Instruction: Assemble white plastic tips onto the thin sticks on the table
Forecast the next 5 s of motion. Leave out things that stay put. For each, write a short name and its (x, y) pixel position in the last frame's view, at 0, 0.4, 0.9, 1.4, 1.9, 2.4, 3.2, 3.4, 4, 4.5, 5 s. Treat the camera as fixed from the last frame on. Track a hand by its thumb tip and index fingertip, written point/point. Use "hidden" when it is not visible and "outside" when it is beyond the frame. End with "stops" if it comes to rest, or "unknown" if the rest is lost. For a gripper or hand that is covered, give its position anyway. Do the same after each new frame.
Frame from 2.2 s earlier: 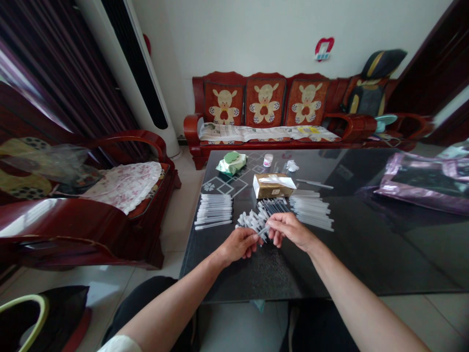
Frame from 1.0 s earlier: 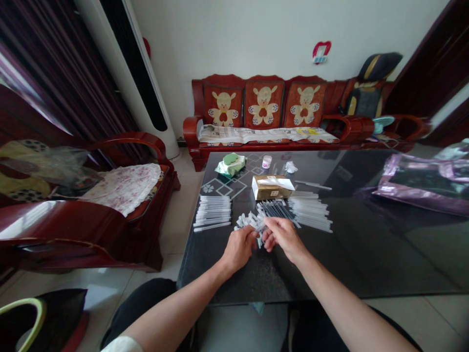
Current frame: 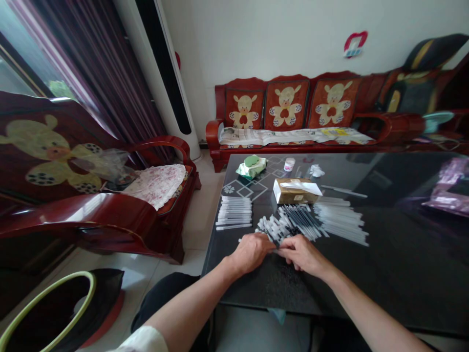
translucent white pen: (265, 247) (229, 219) (231, 221) hidden hidden hidden hidden hidden hidden hidden hidden
translucent white pen barrel: hidden hidden hidden hidden (337, 237) (301, 247) (273, 236) (272, 235) (266, 229) stops
left hand: (272, 250)/(274, 253) (242, 216)/(243, 218) (242, 218)/(247, 216) (260, 230)/(266, 228) (266, 234)/(272, 234) (284, 241)/(286, 241) (271, 223)/(272, 231) (269, 222)/(270, 228) (263, 220)/(265, 224) stops
right hand: (279, 249)/(283, 257) (287, 242)/(285, 247) (308, 237)/(305, 242) (344, 237)/(341, 235) (346, 241)/(344, 239) (300, 243)/(302, 246) (300, 236)/(296, 234) (299, 234)/(297, 235) (284, 243)/(285, 240) (282, 241)/(283, 238) (288, 240)/(286, 237)

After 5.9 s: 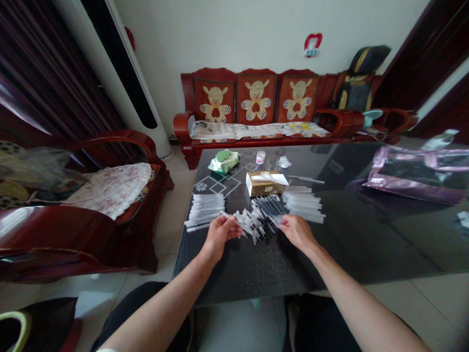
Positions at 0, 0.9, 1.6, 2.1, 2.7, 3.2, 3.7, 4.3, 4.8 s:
translucent white pen barrel: (237, 223) (236, 221) (220, 211) (220, 210) (220, 211) (228, 217) (240, 226) (242, 227) (229, 210)
thin dark pen refill: hidden (274, 212) (257, 225) (256, 224) (253, 222) (254, 227) (247, 229) hidden hidden
left hand: (237, 217)/(236, 220) (235, 216)/(233, 218) (218, 207)/(217, 208) (219, 207)/(218, 208) (221, 207)/(219, 209) (228, 212)/(226, 214) (237, 219)/(237, 222) (238, 222)/(240, 222) (224, 209)/(226, 208)
right hand: (281, 225)/(281, 227) (279, 218)/(278, 223) (274, 231)/(276, 236) (274, 232)/(276, 236) (274, 232)/(276, 236) (271, 233)/(273, 237) (261, 235)/(264, 240) (258, 236)/(260, 239) (290, 202)/(292, 210)

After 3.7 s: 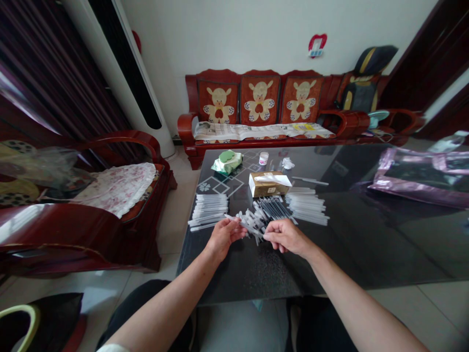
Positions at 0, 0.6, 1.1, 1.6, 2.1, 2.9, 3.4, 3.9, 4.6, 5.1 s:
translucent white pen barrel: (243, 226) (245, 227) (232, 210) (239, 215) stops
left hand: (240, 219)/(240, 222) (241, 222)/(243, 223) (227, 209)/(229, 208) (235, 211)/(236, 211) stops
right hand: (265, 236)/(267, 240) (261, 237)/(263, 240) (294, 203)/(296, 211) (284, 230)/(281, 231) (280, 233)/(278, 234) (265, 218)/(263, 220) (257, 222)/(256, 221) stops

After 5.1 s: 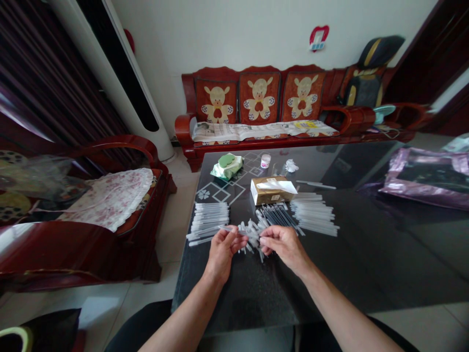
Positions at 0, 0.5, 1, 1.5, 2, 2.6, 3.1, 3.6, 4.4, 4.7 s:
translucent white pen barrel: (243, 234) (242, 232) (242, 233) (242, 233) (242, 232) (242, 233) (244, 235) (264, 220) (262, 221) (260, 223)
left hand: (238, 228)/(237, 229) (238, 229)/(236, 229) (238, 229)/(237, 230) (238, 229)/(237, 230) (237, 229)/(237, 230) (238, 229)/(237, 230) (240, 231)/(240, 231) (232, 237)/(236, 232) (231, 247)/(235, 238) (232, 246)/(234, 238)
right hand: (260, 239)/(261, 238) (263, 230)/(260, 240) (261, 231)/(259, 244) (261, 231)/(260, 243) (260, 234)/(259, 239) (260, 234)/(260, 246) (258, 236)/(257, 247) (274, 225)/(271, 232) (270, 228)/(269, 234) (269, 229)/(268, 235)

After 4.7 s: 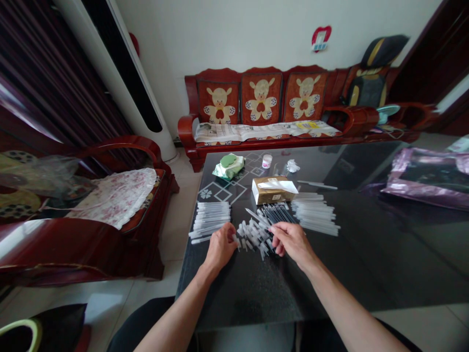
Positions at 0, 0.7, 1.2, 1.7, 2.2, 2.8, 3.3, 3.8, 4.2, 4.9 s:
translucent white pen barrel: (262, 221) (251, 230) (249, 234) (251, 236) (252, 237) (250, 238) (245, 243) (245, 242) (244, 237) (206, 221)
small white plastic cap: (235, 239) (223, 222) (230, 227) (236, 228) (238, 231) (238, 230) (235, 234) (236, 234) (231, 230) hidden
left hand: (234, 244)/(236, 236) (228, 223)/(221, 221) (236, 227)/(228, 225) (233, 223)/(232, 222) (235, 225)/(236, 226) (237, 224)/(240, 221) (233, 224)/(238, 223) (233, 226)/(239, 226) (235, 227)/(234, 226) (198, 220)/(198, 218)
right hand: (270, 228)/(269, 234) (266, 235)/(262, 239) (265, 238)/(262, 244) (261, 240)/(260, 248) (259, 239)/(260, 253) (257, 241)/(259, 254) (250, 247)/(250, 257) unknown

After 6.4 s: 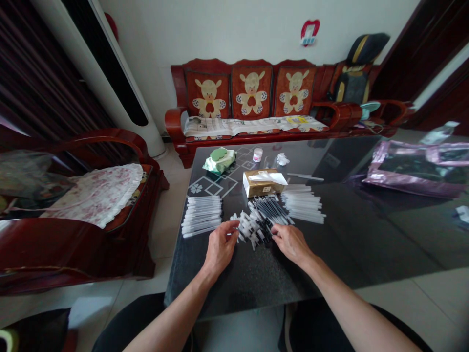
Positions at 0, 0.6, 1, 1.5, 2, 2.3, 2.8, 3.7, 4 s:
thin dark pen refill: hidden hidden (255, 219) (237, 230) (236, 230) (237, 233) (240, 242) stops
left hand: (239, 232)/(242, 224) (242, 237)/(247, 230) (244, 232)/(244, 226) (236, 223)/(237, 229) (233, 223)/(234, 226) (234, 224)/(234, 226) (238, 225)/(240, 233) stops
right hand: (275, 235)/(272, 236) (273, 229)/(273, 232) (270, 232)/(269, 236) (275, 227)/(274, 231) (277, 229)/(275, 232) (272, 238)/(271, 239) (275, 237)/(274, 238) (293, 216)/(291, 218) (307, 217)/(305, 216)

